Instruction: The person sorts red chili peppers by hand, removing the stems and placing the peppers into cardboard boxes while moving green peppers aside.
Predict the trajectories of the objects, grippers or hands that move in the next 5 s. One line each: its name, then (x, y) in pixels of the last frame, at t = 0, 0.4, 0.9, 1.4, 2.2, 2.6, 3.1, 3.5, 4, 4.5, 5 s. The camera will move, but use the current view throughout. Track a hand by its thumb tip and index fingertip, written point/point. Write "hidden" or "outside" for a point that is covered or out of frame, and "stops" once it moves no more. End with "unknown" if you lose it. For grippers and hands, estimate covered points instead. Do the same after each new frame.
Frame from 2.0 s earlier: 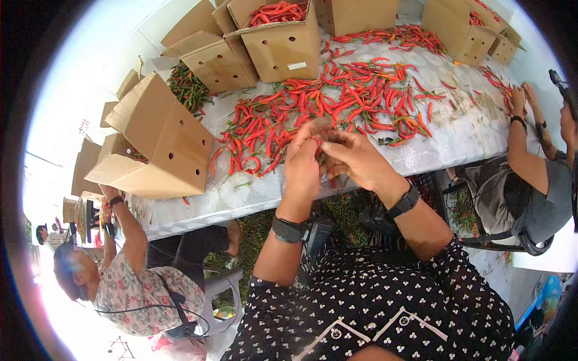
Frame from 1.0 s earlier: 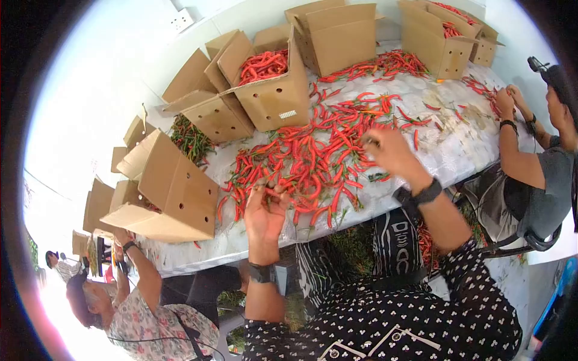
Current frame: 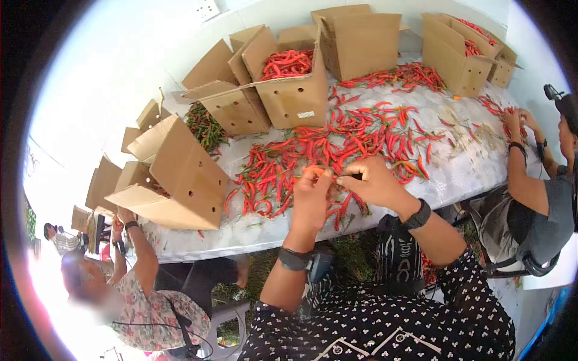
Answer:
small bunch of red-orange chilies: (315, 171) (196, 99) hidden hidden hidden hidden hidden hidden hidden hidden hidden
curved orange chili: (406, 165) (406, 165) (406, 165) (406, 165) (406, 165) (406, 165) (406, 165) (404, 160) (353, 176) (337, 190) (318, 199)
left hand: (329, 171)/(329, 175) (210, 92)/(209, 92) (313, 130)/(309, 106) (322, 220)/(336, 200) (344, 216)/(348, 198) (361, 207)/(361, 203) (347, 223)/(350, 220) (347, 216)/(350, 211) (349, 185)/(353, 182) (342, 197)/(340, 199) (313, 193)/(317, 191)
right hand: (340, 182)/(349, 182) (328, 207)/(333, 211) (335, 252)/(330, 244) (422, 184)/(423, 179) (409, 129)/(412, 127) (368, 203)/(368, 202) (375, 212)/(386, 225) (411, 167)/(412, 163) (366, 191)/(364, 187) (360, 211)/(361, 208) (381, 169)/(386, 169)

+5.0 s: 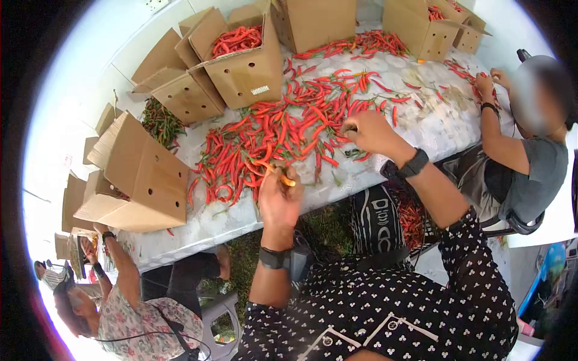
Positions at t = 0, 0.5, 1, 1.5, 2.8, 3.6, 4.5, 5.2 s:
curved orange chili: (280, 175) (287, 175) (296, 168) (285, 171) (281, 178) stops
thin dark red chili: hidden (346, 131) (324, 178) (413, 154) hidden hidden hidden hidden
yellow-orange chili: hidden hidden hidden hidden (311, 136) (307, 11) hidden hidden
left hand: (273, 169)/(278, 166) (286, 168)/(288, 169) (310, 166)/(311, 170) (296, 166)/(298, 168) (292, 170)/(291, 162) (294, 171)/(293, 175) (292, 170)/(291, 171) (294, 170)/(293, 170)
right hand: (344, 136)/(350, 135) (341, 138)/(345, 136) (333, 180)/(332, 173) (410, 166)/(410, 162) (313, 121)/(312, 129) (310, 7)/(314, 10) (345, 72)/(345, 69) (332, 85)/(331, 80)

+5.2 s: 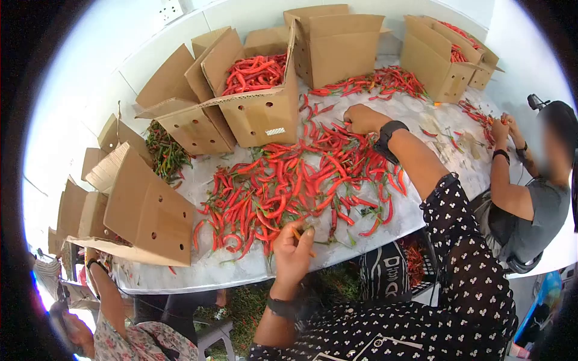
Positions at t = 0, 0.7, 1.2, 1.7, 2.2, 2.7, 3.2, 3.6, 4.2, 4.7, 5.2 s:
curved orange chili: (297, 236) (287, 233) (295, 238) (297, 237) (293, 243) (140, 78) hidden hidden hidden hidden hidden
small red chili: hidden (310, 205) (311, 226) (336, 246) (305, 232) (136, 62) hidden hidden hidden hidden hidden
short red chili: hidden hidden hidden hidden hidden hidden hidden hidden (345, 174) (358, 171) (437, 214)
left hand: (311, 230)/(309, 229) (298, 227)/(295, 216) (302, 227)/(302, 225) (302, 229)/(299, 230) (300, 232)/(306, 227) (145, 66)/(152, 77) (309, 133)/(312, 123) (310, 150)/(309, 146) (340, 185)/(331, 183) (334, 180)/(331, 176) (334, 180)/(336, 170)
right hand: (350, 130)/(349, 124) (312, 215)/(314, 213) (316, 230)/(319, 224) (322, 244)/(330, 244) (304, 233)/(303, 229) (338, 169)/(331, 169) (382, 146)/(376, 144) (378, 149)/(374, 148) (350, 162)/(344, 164) (366, 150)/(360, 161) (436, 215)/(435, 215)

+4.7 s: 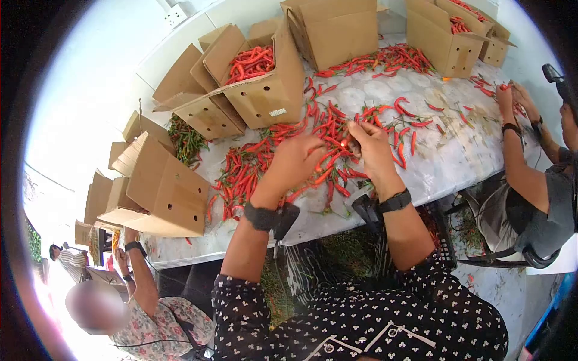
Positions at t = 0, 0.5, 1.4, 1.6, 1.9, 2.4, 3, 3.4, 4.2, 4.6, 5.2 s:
short red chili: (346, 142) (437, 188) hidden hidden hidden hidden hidden hidden hidden hidden hidden
handful of red chilies: hidden hidden (319, 201) (330, 208) (343, 178) (356, 175) (353, 174) (349, 164) (348, 170) (342, 177) (343, 172)
left hand: (322, 151)/(321, 148) (328, 153)/(331, 143) (302, 186)/(300, 188) (306, 183)/(303, 190) (296, 162)/(284, 170) (320, 177)/(317, 171) (316, 168)/(313, 164) (319, 172)/(318, 177) (306, 181)/(307, 175) (312, 180)/(311, 177) (306, 190)/(308, 183)
right hand: (352, 121)/(347, 132) (435, 189)/(436, 190) (313, 197)/(309, 195) (313, 196)/(308, 200) (334, 159)/(328, 166) (349, 146)/(349, 145) (342, 148)/(342, 148) (332, 154)/(332, 159) (341, 148)/(338, 152) (327, 158)/(328, 163) (344, 145)/(340, 155)

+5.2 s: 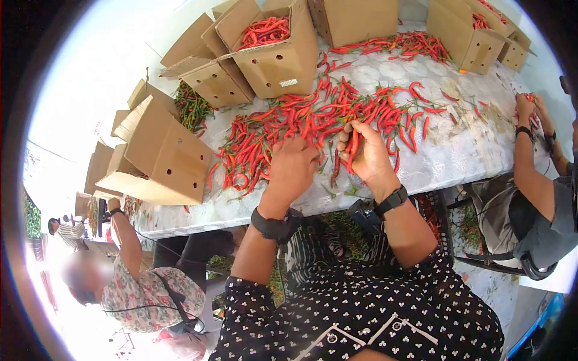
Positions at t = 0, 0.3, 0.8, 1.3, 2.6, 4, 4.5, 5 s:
handful of red chilies: (353, 146) (350, 148) (330, 149) (370, 125) (362, 128) (381, 126) (387, 121) (378, 127)
bent red chili: hidden hidden hidden hidden (320, 152) (347, 160) hidden hidden
left hand: (313, 162)/(315, 155) (283, 131)/(286, 132) (286, 130)/(291, 130) (300, 143)/(300, 142) (322, 154)/(318, 151) (349, 141)/(349, 140) (418, 166)/(420, 154) (341, 155)/(333, 153)
right hand: (356, 119)/(351, 128) (342, 126)/(342, 131) (313, 155)/(318, 156) (348, 117)/(352, 126) (345, 122)/(344, 128) (364, 114)/(365, 123) (372, 113)/(373, 124) (361, 120)/(360, 127)

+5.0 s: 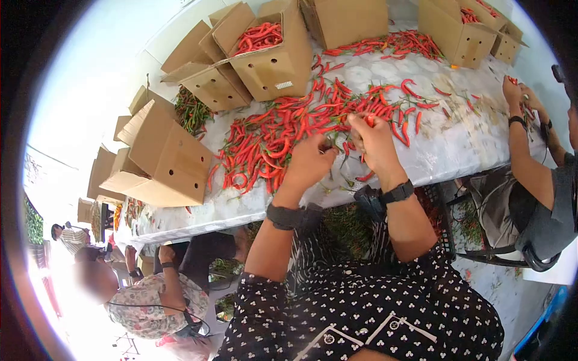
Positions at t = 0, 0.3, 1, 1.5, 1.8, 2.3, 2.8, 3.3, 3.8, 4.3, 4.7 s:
handful of red chilies: (368, 122) (340, 142) (393, 128) (367, 136) (358, 146) (415, 127) (463, 178) (357, 156) (324, 149) (327, 142) (335, 144)
brownish orange chili: hidden hidden hidden (338, 143) (338, 162) (386, 137) hidden hidden hidden hidden hidden
left hand: (335, 151)/(327, 150) (310, 141)/(312, 139) (372, 173)/(360, 167) (337, 154)/(335, 156) (330, 146)/(331, 147) (354, 160)/(349, 153) (371, 167)/(375, 157) (306, 178)/(303, 177) (281, 171)/(276, 167) (302, 169)/(300, 169) (290, 173)/(294, 160)
right hand: (352, 116)/(351, 123) (320, 148)/(321, 146) (397, 109)/(387, 114) (344, 141)/(342, 143) (337, 157)/(338, 158) (390, 126)/(388, 132) (443, 176)/(440, 174) (334, 154)/(337, 160) (315, 129)/(317, 138) (305, 143)/(311, 151) (333, 125)/(329, 131)

